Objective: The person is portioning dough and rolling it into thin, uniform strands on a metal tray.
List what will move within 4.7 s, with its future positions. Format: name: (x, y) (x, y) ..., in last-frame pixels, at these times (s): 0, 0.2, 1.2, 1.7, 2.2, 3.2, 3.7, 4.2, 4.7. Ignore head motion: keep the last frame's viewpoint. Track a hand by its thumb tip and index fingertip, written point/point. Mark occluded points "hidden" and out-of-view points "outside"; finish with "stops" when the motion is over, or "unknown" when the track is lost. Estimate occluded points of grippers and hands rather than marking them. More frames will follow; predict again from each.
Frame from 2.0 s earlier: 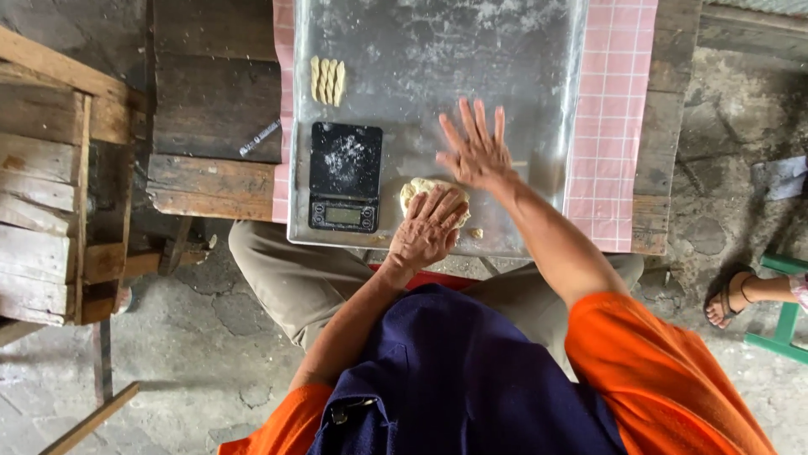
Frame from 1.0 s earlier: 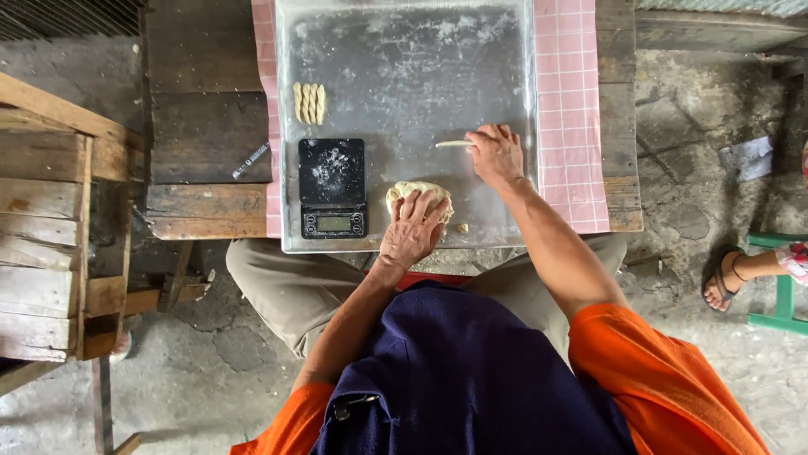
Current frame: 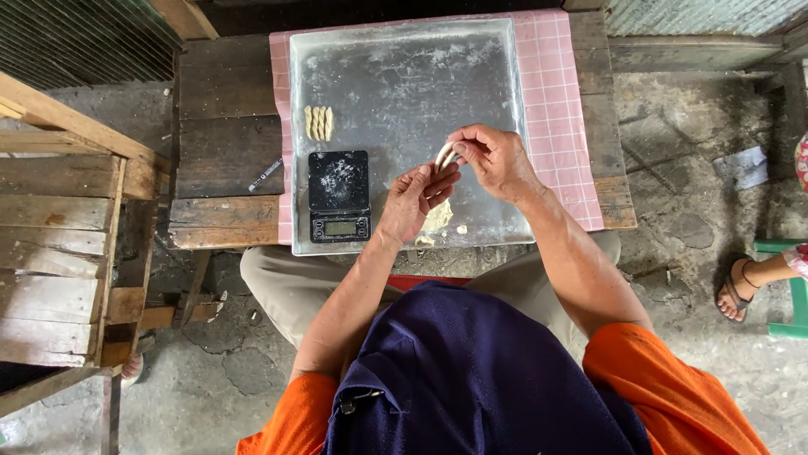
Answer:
thin dough strand: (444, 157) (441, 159) (433, 181) (433, 187) (432, 193) (425, 196) (425, 195) (423, 196) (411, 177)
left hand: (428, 166)/(445, 157) (434, 173)/(440, 163) (421, 183)/(421, 177) (418, 190)/(420, 184) (422, 198)/(421, 189) (412, 204)/(410, 195) (411, 205)/(409, 197) (411, 205)/(409, 196) (400, 192)/(399, 185)
right hand: (455, 142)/(452, 139) (454, 151)/(453, 141) (444, 182)/(441, 176) (447, 191)/(446, 184) (443, 197)/(444, 181) (440, 189)/(436, 184) (442, 188)/(438, 184) (438, 181)/(437, 183) (424, 162)/(423, 164)

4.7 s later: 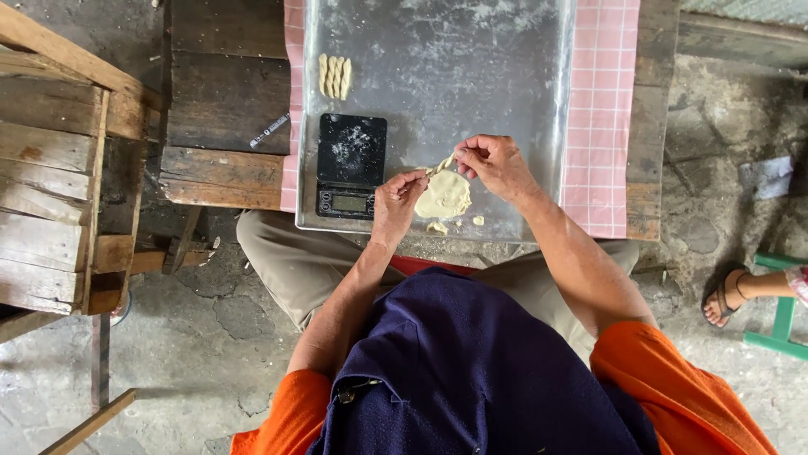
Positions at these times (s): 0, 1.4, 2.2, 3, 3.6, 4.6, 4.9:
thin dough strand: (441, 166) (353, 74) (350, 71) (347, 70) (351, 71) (354, 75) (353, 78)
left hand: (425, 180)/(425, 171) (353, 103)/(354, 103) (366, 99)/(351, 108) (376, 107)/(350, 106) (368, 102)/(345, 97) (371, 107)/(355, 99) (375, 112)/(360, 102)
right hand: (459, 153)/(456, 153) (352, 58)/(353, 64) (350, 48)/(354, 50) (366, 66)/(349, 55) (383, 100)/(354, 92) (379, 69)/(353, 56) (388, 79)/(369, 60)

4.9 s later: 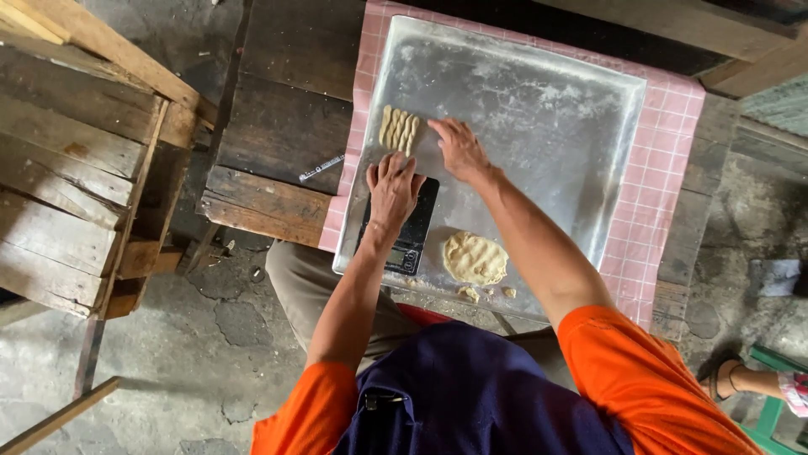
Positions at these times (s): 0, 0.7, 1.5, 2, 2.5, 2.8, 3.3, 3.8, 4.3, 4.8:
small dough piece: (468, 293) (468, 293) (481, 289) (491, 285) (500, 281) (502, 284) (486, 278) (491, 276) (478, 274) (473, 285)
tiny dough scrap: (509, 292) (500, 292) (489, 291) hidden hidden hidden hidden hidden hidden hidden
left hand: (425, 175)/(412, 161) (469, 280)/(474, 251) (476, 290)/(486, 289) (475, 279)/(476, 278) (478, 279)/(483, 266) (495, 291)/(504, 275) (485, 281)/(487, 269) (451, 320)/(425, 289) (457, 306)/(446, 269) (472, 289)/(476, 287)
right hand: (441, 141)/(426, 121) (488, 260)/(490, 250) (483, 297)/(484, 283) (484, 275)/(484, 272) (502, 293)/(498, 283) (502, 285)/(500, 269) (487, 276)/(490, 269) (489, 274)/(494, 270) (482, 278)/(486, 270) (469, 291)/(471, 285)

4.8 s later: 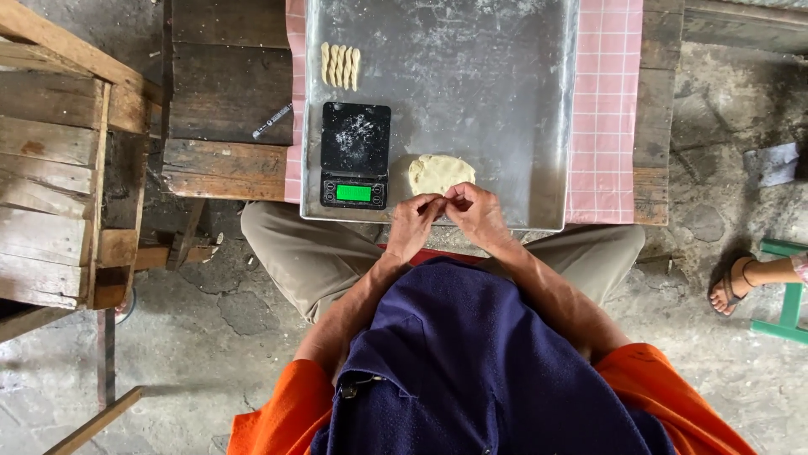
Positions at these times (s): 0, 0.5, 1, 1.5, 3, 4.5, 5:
small dough piece: (446, 200) (374, 163) (357, 148) (367, 146) (369, 143) (417, 169) (361, 141)
left hand: (444, 201)/(449, 200) (375, 156)/(374, 154) (357, 137)/(354, 142) (347, 126)/(350, 134) (377, 153)/(364, 141) (423, 182)/(426, 183) (348, 126)/(349, 131)
right hand: (443, 207)/(444, 200) (480, 185)/(479, 182) (482, 182)/(479, 178) (482, 180)/(479, 178) (476, 186)/(474, 179) (459, 170)/(456, 166) (472, 172)/(469, 164)

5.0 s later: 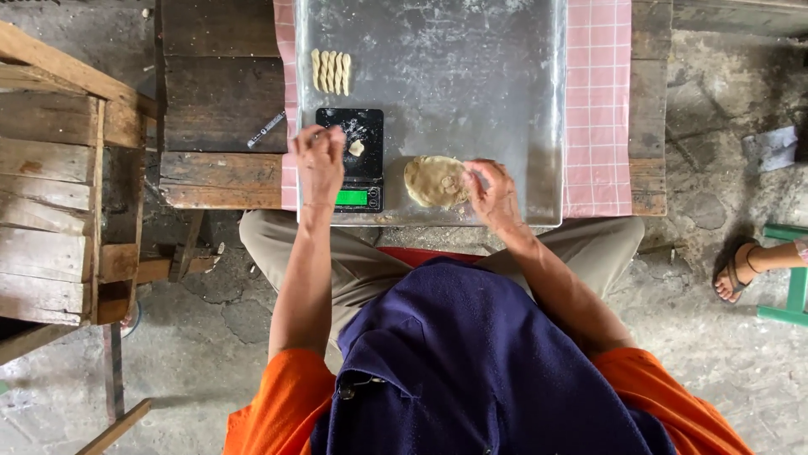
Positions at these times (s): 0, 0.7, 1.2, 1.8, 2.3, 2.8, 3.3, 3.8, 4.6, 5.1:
small dough piece: (356, 148) (356, 148) (356, 148) (356, 148) (354, 146) (429, 186) (435, 187) (441, 195) (418, 194) (421, 195)
left hand: (341, 132)/(342, 137) (307, 139)/(312, 126) (319, 139)/(326, 125) (346, 140)/(344, 132) (358, 154)/(352, 141) (429, 192)/(429, 185) (438, 191)/(435, 185) (437, 189)/(441, 188) (419, 188)/(424, 194) (417, 190)/(423, 186)
right hand: (467, 172)/(463, 165) (484, 174)/(484, 189) (487, 171)/(482, 180) (479, 175)/(478, 175) (479, 173)/(478, 172) (431, 190)/(433, 180) (445, 184)/(442, 184) (443, 187)/(447, 187) (596, 137)/(596, 119) (593, 144)/(590, 135)

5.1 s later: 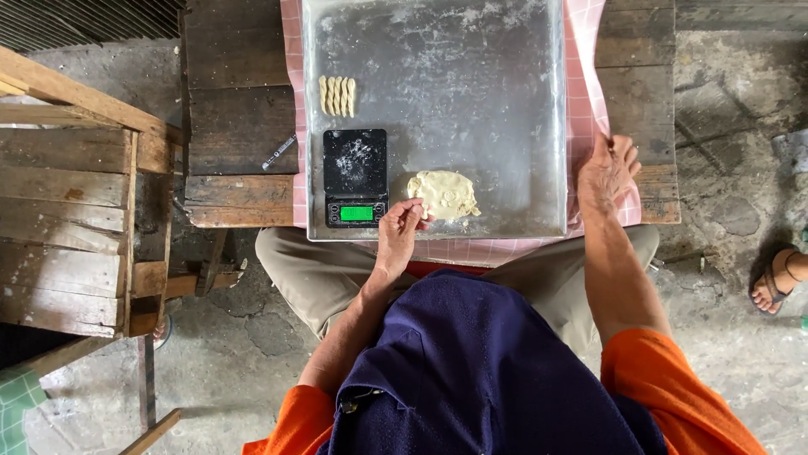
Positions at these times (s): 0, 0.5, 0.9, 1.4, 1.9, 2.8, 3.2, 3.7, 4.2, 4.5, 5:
pink checked table cover: (586, 111) (595, 108) (598, 110) (600, 94) (601, 100) (595, 82) (594, 101) (603, 110) (600, 101) (594, 97) (606, 71)
left hand: (418, 205)/(424, 201) (420, 210)/(420, 202) (400, 197)/(414, 220) (409, 201)/(417, 209) (408, 198)/(418, 208) (421, 214)/(427, 212) (420, 210)/(425, 199) (425, 212)/(432, 220) (428, 212)/(428, 202) (426, 209)/(428, 202) (434, 203)/(433, 199)
right hand: (601, 155)/(598, 145) (600, 136)/(624, 117) (603, 135)/(625, 120) (615, 97)/(633, 84) (615, 117)/(630, 94) (581, 112)/(592, 85) (601, 108)/(623, 79) (593, 152)/(609, 123) (577, 131)/(569, 117) (577, 90)/(578, 66) (574, 89)/(584, 65)

